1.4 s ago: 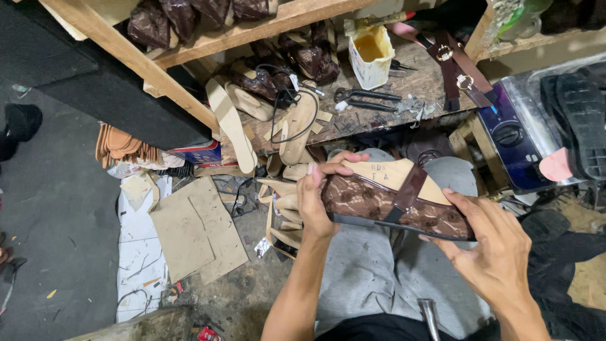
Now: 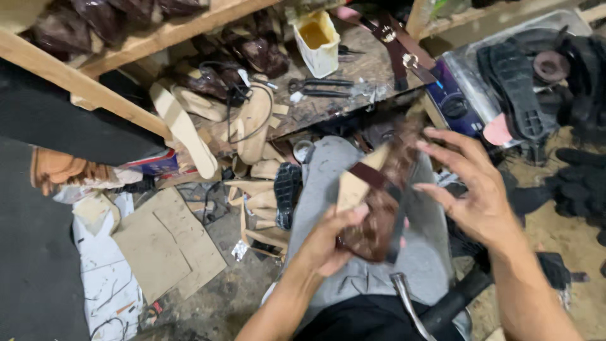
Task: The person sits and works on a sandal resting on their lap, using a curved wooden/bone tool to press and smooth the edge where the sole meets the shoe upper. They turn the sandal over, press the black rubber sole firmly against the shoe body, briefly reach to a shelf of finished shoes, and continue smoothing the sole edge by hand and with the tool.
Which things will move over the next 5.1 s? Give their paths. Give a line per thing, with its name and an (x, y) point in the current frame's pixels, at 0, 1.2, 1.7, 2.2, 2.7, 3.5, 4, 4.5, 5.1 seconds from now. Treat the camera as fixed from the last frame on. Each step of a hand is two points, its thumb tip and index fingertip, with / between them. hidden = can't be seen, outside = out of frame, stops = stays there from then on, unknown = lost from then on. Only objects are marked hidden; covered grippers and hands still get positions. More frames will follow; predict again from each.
brown patterned buckle shoe with black sole: (381, 197) (333, 166) (332, 167) (334, 180) (367, 249) (371, 241) (374, 245) (379, 245) (384, 250)
curved metal hammer with black handle: (421, 314) (421, 314) (421, 314) (421, 314) (427, 255) (408, 207) (416, 206) (431, 209) (428, 183)
left hand: (361, 211)/(377, 200) (330, 197)/(340, 162) (342, 202)/(331, 164) (341, 211)/(330, 188) (373, 278)/(364, 257) (378, 275)/(372, 255) (378, 281)/(373, 263) (379, 276)/(369, 255) (390, 279)/(385, 265)
right hand: (427, 193)/(425, 152) (390, 237)/(384, 219) (389, 238)/(385, 222) (447, 314)/(428, 293) (441, 305)/(437, 285) (414, 272)/(420, 268) (421, 262)/(424, 252) (428, 243)/(436, 236) (424, 208)/(431, 201)

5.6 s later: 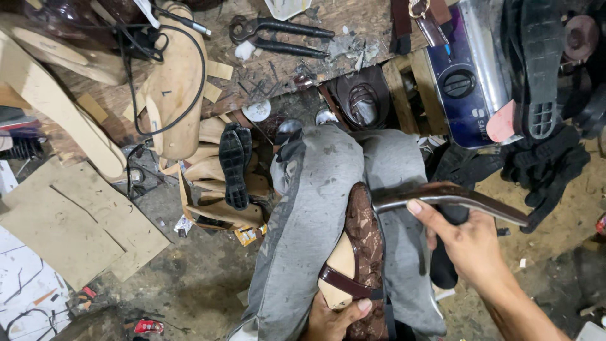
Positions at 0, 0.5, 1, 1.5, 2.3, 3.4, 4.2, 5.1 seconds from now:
brown patterned buckle shoe with black sole: (358, 263) (353, 268) (314, 261) (396, 233) (390, 241) (400, 242) (372, 193) (365, 191)
curved metal hammer with black handle: (447, 204) (442, 176) (380, 315) (454, 302) (454, 302) (454, 302) outside (466, 286)
left hand: (363, 303)/(353, 275) (362, 295)/(351, 270) (321, 309)/(304, 253) outside/(346, 285) (343, 323)/(346, 287) (330, 265)/(363, 232) (295, 172)/(295, 155) (293, 173)/(292, 160)
right hand: (414, 208)/(419, 198) (404, 196)/(409, 185) (408, 333)/(380, 306) (398, 282)/(381, 244) (409, 279)/(379, 258) (413, 300)/(412, 273) outside (400, 267)/(413, 230)

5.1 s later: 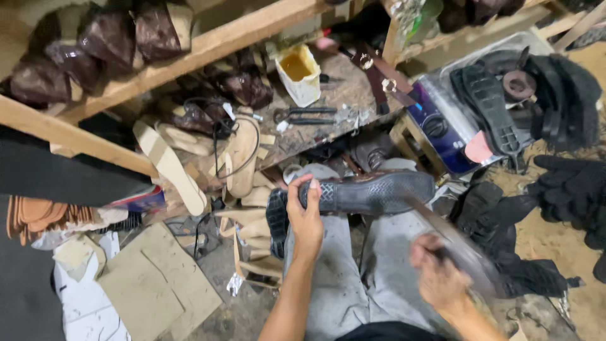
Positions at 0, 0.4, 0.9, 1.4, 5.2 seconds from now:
brown patterned buckle shoe with black sole: (367, 194) (360, 195) (355, 195) (360, 193) outside
curved metal hammer with black handle: (454, 248) (441, 230) (502, 222) (568, 272) hidden
brown buckle shoe with bare tan underside: (163, 30) (163, 30) (163, 30) (163, 30) outside
left hand: (314, 185)/(313, 179) (308, 187)/(308, 181) (305, 185)/(303, 178) (292, 183)/(307, 178) (175, 5)/outside
right hand: (397, 236)/(404, 213) (426, 230)/(426, 225) (470, 231)/(460, 225) (499, 282)/(486, 250) unknown

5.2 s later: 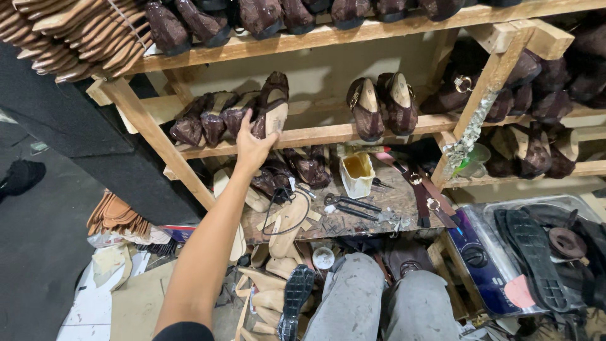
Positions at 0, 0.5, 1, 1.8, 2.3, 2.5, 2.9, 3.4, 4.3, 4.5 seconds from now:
brown buckle shoe with bare tan underside: (271, 106) (304, 161) (403, 325) outside outside outside outside stops
left hand: (288, 119)/(248, 87) (303, 205)/(276, 171) (369, 340)/(354, 289) outside/(385, 323) (391, 326)/(396, 308) (390, 326)/(394, 307) (385, 324)/(390, 304) (387, 330)/(393, 304) (372, 296)/(393, 299) (368, 289)/(394, 299)

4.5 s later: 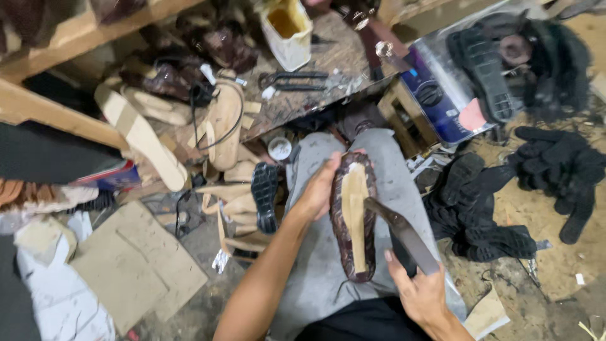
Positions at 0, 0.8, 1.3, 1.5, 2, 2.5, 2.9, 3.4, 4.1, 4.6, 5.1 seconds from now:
curved metal hammer with black handle: (402, 237) (444, 271) (444, 271) (444, 271) (444, 271) (444, 271) (444, 271) (444, 271) hidden hidden hidden
brown buckle shoe with bare tan underside: (354, 216) (299, 160) (282, 157) (281, 160) (279, 168) (271, 165) (305, 174) (313, 201) (365, 249) (325, 197) (284, 168)
black rubber sole: (488, 74) (488, 74) (490, 49) (514, 44) (524, 40) (525, 74) stops
black rubber sole: hidden hidden hidden (477, 57) (477, 57) (505, 46) (479, 78) (431, 116) (397, 135) (407, 149) (341, 184)
left hand: (337, 154)/(364, 155) (278, 144)/(262, 124) (234, 134)/(232, 126) (233, 138)/(233, 132) (231, 148)/(231, 136) (236, 151)/(222, 133) (314, 180)/(287, 148) (333, 212)/(314, 184) (403, 309)/(429, 297) (347, 223)/(334, 189) (270, 151)/(270, 116)
right hand: (389, 257)/(393, 248) (494, 143)/(493, 141) (480, 69)/(493, 44) (520, 44)/(514, 29) (489, 71)/(505, 51) (507, 55)/(511, 33) (509, 69)/(480, 49) (465, 101)/(414, 92) (424, 121)/(382, 117) (407, 152)/(388, 123) (352, 178)/(342, 175)

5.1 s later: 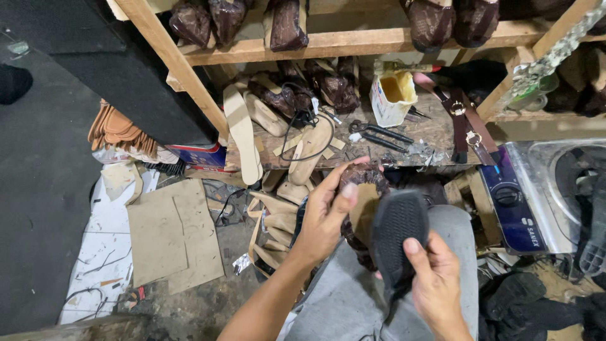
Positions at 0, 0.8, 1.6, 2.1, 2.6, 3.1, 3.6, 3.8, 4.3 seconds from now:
brown buckle shoe with bare tan underside: (362, 208) (358, 199) (351, 205) (345, 213) (344, 208) (343, 218) (350, 211) (341, 206) (344, 204)
black rubber sole: (398, 244) (380, 242) (369, 249) (334, 237) (329, 225) (349, 210) (337, 216) (327, 221) (331, 220)
left hand: (359, 189)/(366, 162) (377, 205)/(373, 177) (362, 207)/(369, 187) (318, 194)/(327, 179) (304, 179)/(312, 168) (316, 153)/(328, 152) (330, 186)/(325, 168) (317, 194)/(315, 176) (339, 221)/(330, 199)
right hand: (411, 243)/(401, 237) (392, 243)/(382, 244) (378, 245)/(370, 249) (346, 252)/(352, 261) (343, 242)/(360, 259) (354, 209)/(354, 227) (350, 228)/(353, 243) (345, 239)/(351, 250) (346, 236)/(356, 251)

